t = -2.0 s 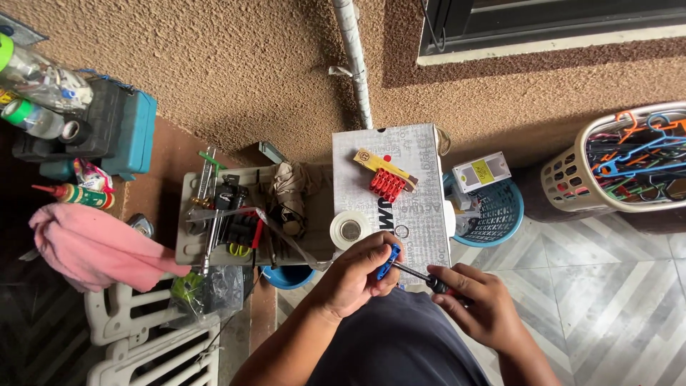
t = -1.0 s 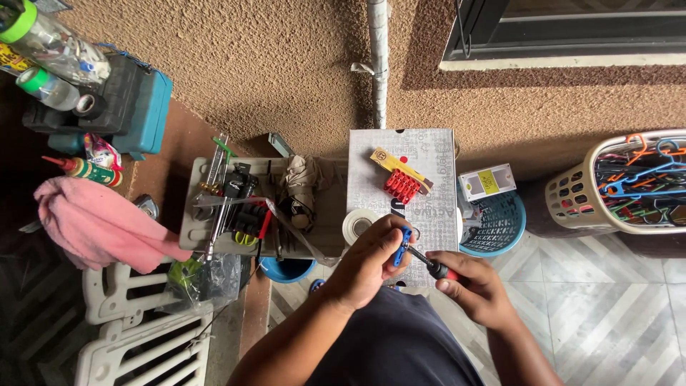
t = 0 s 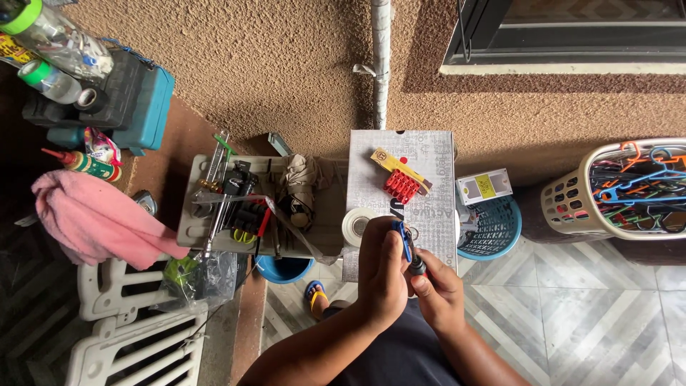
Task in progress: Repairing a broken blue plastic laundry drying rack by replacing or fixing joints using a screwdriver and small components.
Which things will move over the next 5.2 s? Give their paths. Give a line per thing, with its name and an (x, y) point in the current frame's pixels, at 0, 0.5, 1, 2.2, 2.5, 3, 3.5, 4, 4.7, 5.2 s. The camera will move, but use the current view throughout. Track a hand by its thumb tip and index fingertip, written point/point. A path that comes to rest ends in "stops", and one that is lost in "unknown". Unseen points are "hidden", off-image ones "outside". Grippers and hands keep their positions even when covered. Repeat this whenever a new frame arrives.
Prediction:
blue plastic clothespin: (405, 242) (407, 234) (364, 224) (389, 246) (393, 248) (401, 237) (400, 235) (396, 222) (374, 222) (417, 256)
screwdriver with red and black handle: (417, 264) (421, 266) (445, 251) (425, 283) (425, 290) (424, 281) (422, 281) (430, 266) (418, 227) (411, 224)
left hand: (392, 237)/(401, 229) (398, 231)/(409, 215) (342, 215)/(365, 214) (375, 253)/(401, 228) (385, 259)/(406, 235) (392, 247)/(410, 226) (392, 243)/(408, 223) (391, 230)/(398, 210) (361, 219)/(382, 215) (409, 262)/(418, 244)
right hand: (417, 282)/(415, 254) (426, 282)/(413, 252) (442, 262)/(452, 239) (425, 296)/(425, 264) (430, 305)/(420, 275) (423, 293)/(421, 262) (423, 296)/(416, 267) (428, 281)/(431, 249) (421, 241)/(428, 230) (423, 266)/(425, 242)

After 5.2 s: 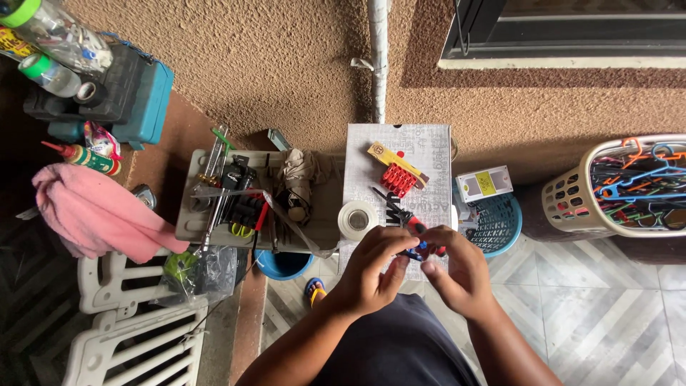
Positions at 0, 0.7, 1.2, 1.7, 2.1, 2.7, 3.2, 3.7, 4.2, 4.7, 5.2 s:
blue plastic clothespin: (415, 252) (424, 246) (423, 247) (413, 242) (418, 245) (406, 247) (390, 242) (378, 246) (348, 240) (318, 242) (423, 311)
left hand: (407, 258)/(415, 239) (419, 266)/(407, 246) (416, 264)/(420, 251) (406, 251)/(406, 236) (405, 252)/(402, 247) (401, 252)/(391, 232) (399, 248)/(393, 233) (393, 254)/(388, 244) (339, 242)/(336, 232) (308, 232)/(321, 237) (419, 306)/(433, 310)
right hand: (422, 262)/(422, 238) (437, 262)/(442, 252) (430, 265)/(437, 258) (423, 257)/(433, 245) (422, 264)/(426, 242) (411, 253)/(421, 249) (424, 269)/(428, 256) (413, 251)/(414, 248) (384, 223)/(383, 227) (375, 242)/(380, 238) (470, 357)/(478, 345)

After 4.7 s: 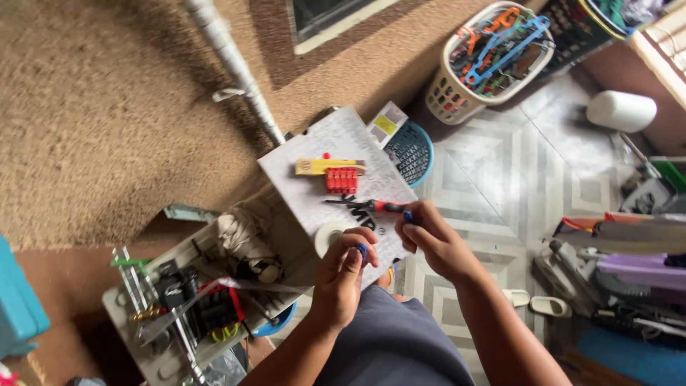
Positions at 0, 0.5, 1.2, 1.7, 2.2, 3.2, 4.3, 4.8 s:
blue plastic clothespin: (361, 253) (470, 267) outside outside outside outside outside outside
left hand: (357, 250)/(370, 249) (467, 265)/(478, 262) outside outside outside outside outside outside
right hand: (406, 229)/(408, 222) (516, 283)/(517, 271) outside outside outside outside outside outside

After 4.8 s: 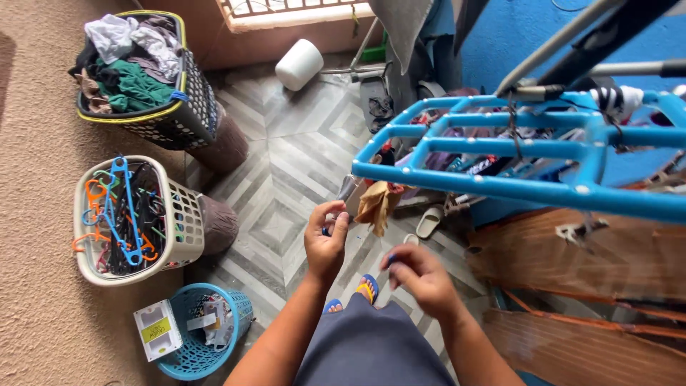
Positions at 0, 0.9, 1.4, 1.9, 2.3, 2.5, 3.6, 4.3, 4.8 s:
blue plastic clothespin: (327, 229) (324, 183) (311, 171) (317, 171) (324, 173) (324, 173) (327, 177) (327, 171) (326, 170)
left hand: (346, 216)/(343, 208) (323, 167)/(322, 168) (320, 172)/(315, 175) (322, 173)/(320, 178) (321, 167)/(317, 174) (321, 168)/(318, 174) (311, 175)/(322, 163) (314, 165)/(316, 152) (316, 168)/(332, 166)
right hand: (396, 266)/(390, 256) (325, 197)/(325, 190) (320, 186)/(323, 175) (324, 182)/(331, 172) (332, 189)/(335, 177) (332, 185)/(330, 175) (337, 181)/(337, 173) (337, 177)/(333, 173) (330, 178)/(332, 173)

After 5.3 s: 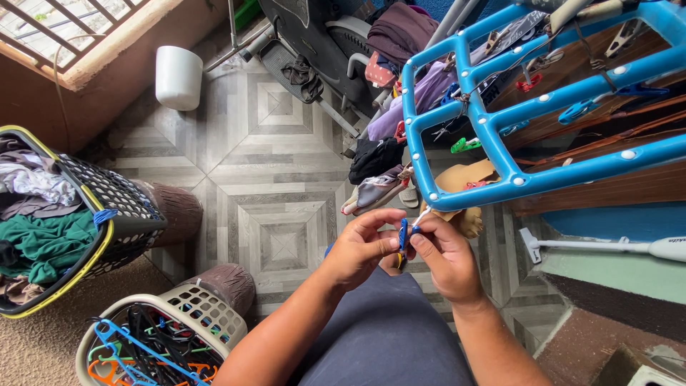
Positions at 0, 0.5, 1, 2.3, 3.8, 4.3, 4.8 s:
left hand: (397, 244)/(404, 217) (396, 239)/(402, 213) (410, 238)/(415, 213) stops
right hand: (415, 240)/(412, 235) (414, 241)/(415, 238) (416, 240)/(419, 236) (423, 245)/(427, 231) (434, 249)/(430, 234) (436, 246)/(433, 235) (436, 243)/(433, 234)

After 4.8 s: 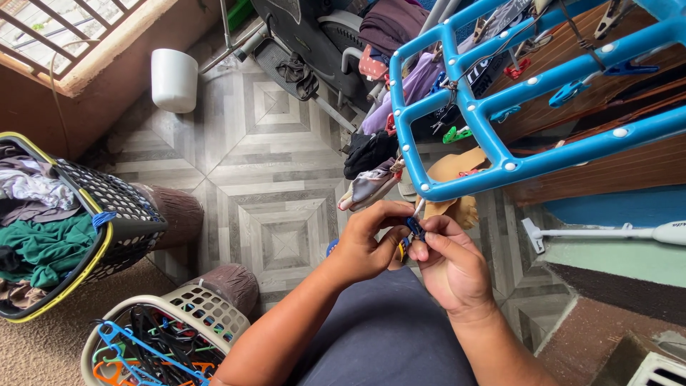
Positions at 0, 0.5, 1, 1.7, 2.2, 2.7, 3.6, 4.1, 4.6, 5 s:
blue plastic clothespin: (414, 228) (407, 227) (411, 226) (412, 221) (411, 218) (410, 213) (412, 222) (413, 226) stops
left hand: (404, 230)/(410, 211) (402, 232)/(403, 210) (402, 233)/(404, 215) (404, 235)/(412, 211) (399, 230)/(408, 217) (396, 221)/(401, 212) (396, 224)/(393, 218) (395, 230)/(390, 221) (396, 233)/(395, 225) (393, 221)/(404, 218)
right hand: (433, 235)/(429, 226) (415, 241)/(416, 231) (417, 235)/(419, 225) (424, 230)/(416, 226) (422, 227)/(413, 222) (418, 225)/(421, 207) (415, 236)/(421, 228) (415, 242)/(423, 233) stops

